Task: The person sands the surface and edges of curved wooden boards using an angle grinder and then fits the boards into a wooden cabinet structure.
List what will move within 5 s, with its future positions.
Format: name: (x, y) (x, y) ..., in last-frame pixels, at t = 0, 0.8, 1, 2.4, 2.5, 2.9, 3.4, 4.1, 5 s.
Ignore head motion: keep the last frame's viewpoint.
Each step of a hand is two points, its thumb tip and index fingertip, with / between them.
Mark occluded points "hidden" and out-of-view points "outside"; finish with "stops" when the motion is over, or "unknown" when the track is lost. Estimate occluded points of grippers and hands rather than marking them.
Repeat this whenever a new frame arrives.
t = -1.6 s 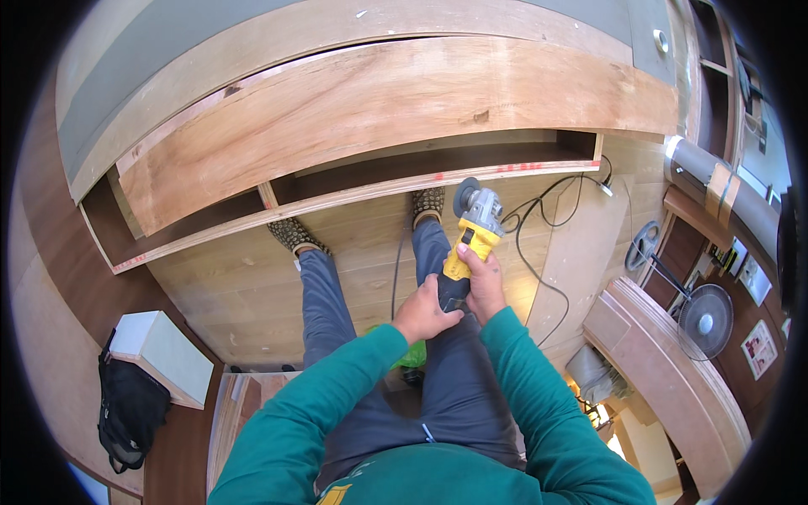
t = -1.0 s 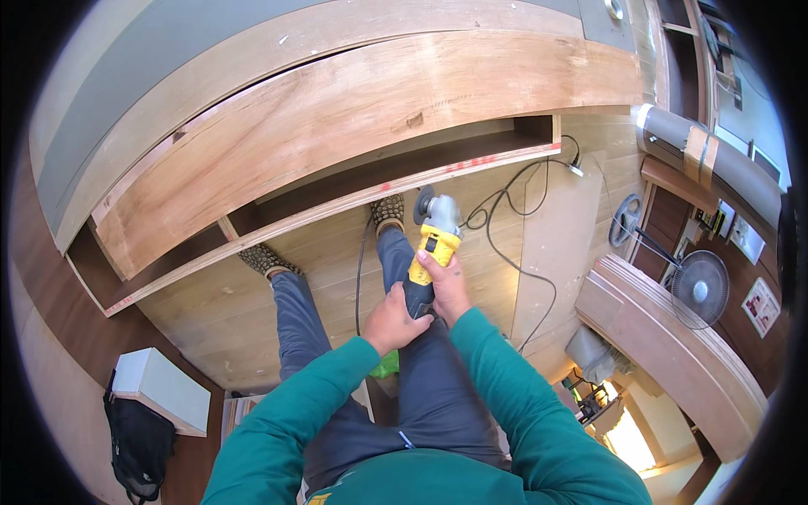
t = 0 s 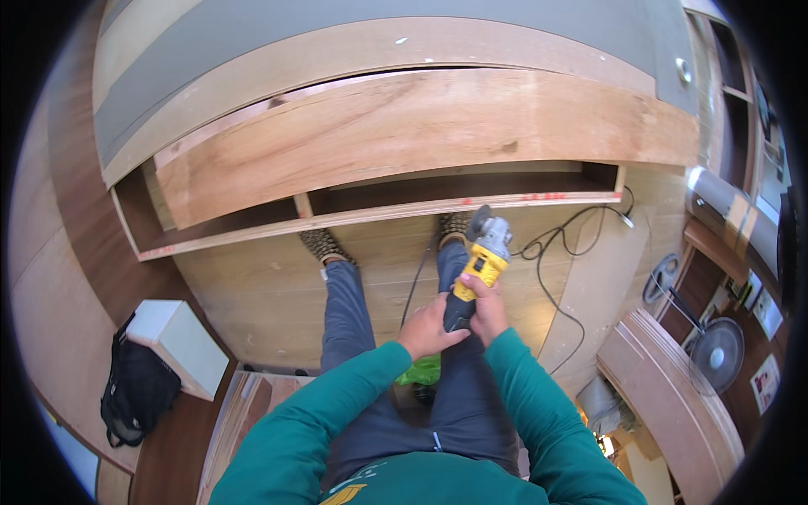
yellow angle grinder: (480, 268) (471, 288) (463, 301) (473, 298) (471, 299) (472, 302) (478, 301) (487, 273) (565, 118)
long tan plywood board: (423, 122) (423, 122) (423, 122) (423, 122) (423, 122) (423, 122) (396, 124) (407, 106) (407, 106)
left hand: (467, 334)/(451, 297) (392, 206)/(380, 186) (412, 163)/(401, 140) (511, 106)/(506, 66) (510, 103)/(505, 63) (417, 170)/(411, 188) (363, 143)/(382, 140) (394, 249)/(382, 245) (358, 349)/(346, 340)
right hand: (463, 278)/(470, 267) (460, 289)/(460, 285) (454, 303)/(453, 295) (466, 299)/(463, 290) (466, 300)/(463, 290) (470, 303)/(456, 294) (478, 299)/(464, 294) (479, 277)/(485, 263) (555, 100)/(559, 110)

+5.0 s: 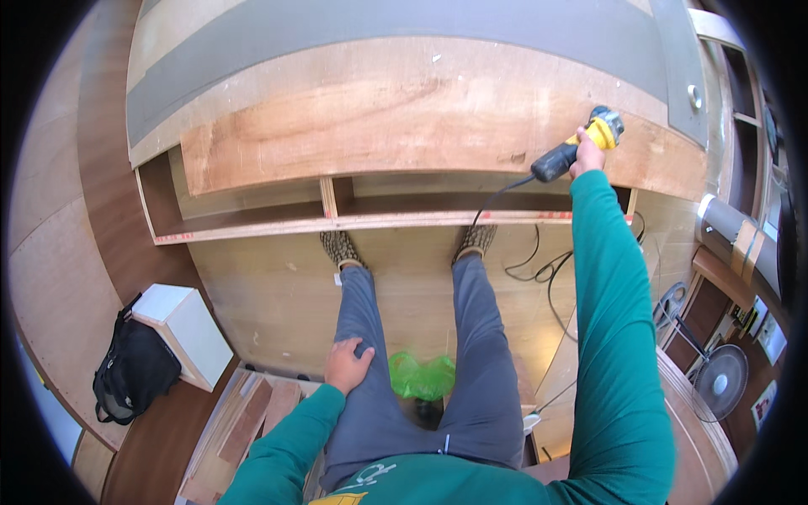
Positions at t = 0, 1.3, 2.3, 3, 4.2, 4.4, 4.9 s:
yellow angle grinder: (585, 141) (590, 282) (569, 296) (568, 264) (499, 141) stops
long tan plywood board: (436, 126) (486, 131) (467, 74) (478, 38) stops
left hand: (371, 351)/(359, 341) (442, 172)/(468, 116) (422, 104)/(441, 56) (449, 163)/(442, 134) (364, 88)/(327, 84) (369, 91)/(333, 85) (375, 92)/(338, 86)
right hand: (575, 124)/(579, 134) (560, 299)/(562, 293) (542, 319)/(545, 310) (535, 286)/(542, 277) (530, 166)/(550, 149) (567, 123)/(557, 132) (469, 4)/outside

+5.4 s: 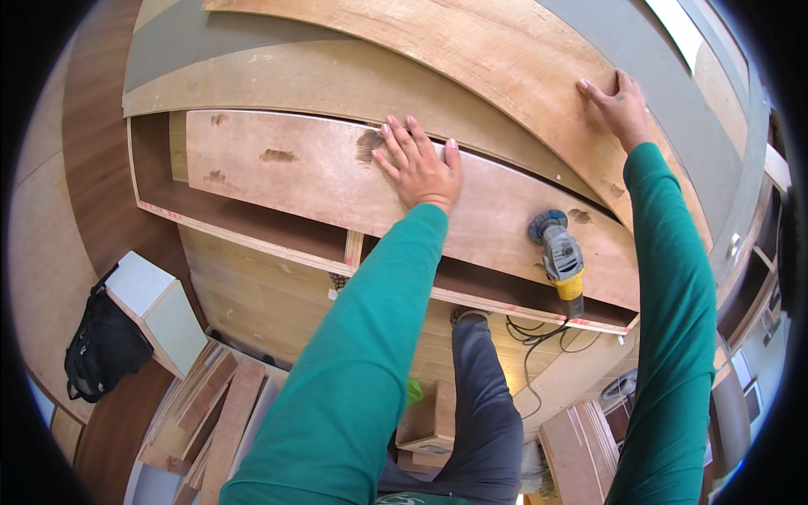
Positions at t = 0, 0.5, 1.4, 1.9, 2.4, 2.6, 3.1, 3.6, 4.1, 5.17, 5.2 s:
long tan plywood board: (530, 76) (528, 88) (576, 126) (595, 117) (598, 110) (575, 126) (552, 126) (552, 110) (484, 91) (519, 104) (519, 105)
right hand: (579, 81)/(615, 70) (610, 110)/(619, 108) (582, 161)/(550, 156) (616, 164)/(599, 151) (614, 149)/(604, 139) (573, 149)/(563, 139) (530, 132)/(518, 124) (521, 113)/(505, 103) (515, 128)/(505, 119) (559, 148)/(555, 137) (558, 146)/(554, 134)

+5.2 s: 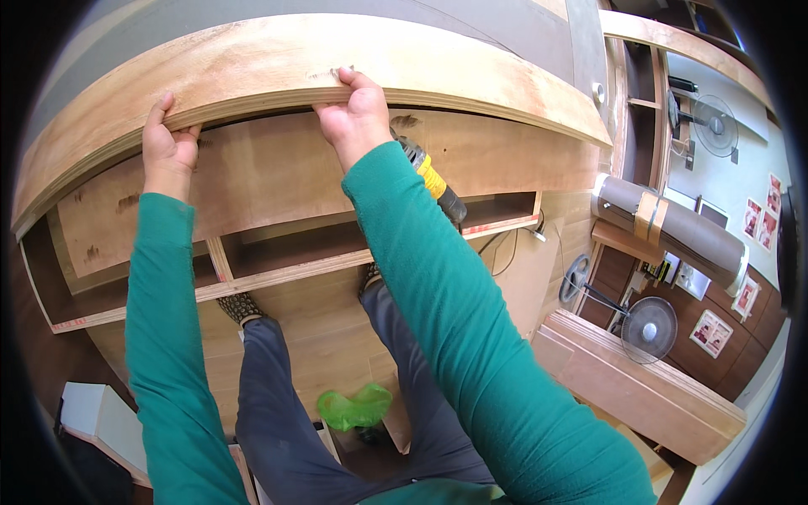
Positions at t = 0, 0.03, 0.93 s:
long tan plywood board: (303, 57) (303, 57) (286, 62)
left hand: (170, 91)/(172, 91) (170, 91)/(171, 91) (231, 354)/(233, 360)
right hand: (345, 67)/(341, 63) (343, 65)/(341, 61) (424, 333)/(432, 319)

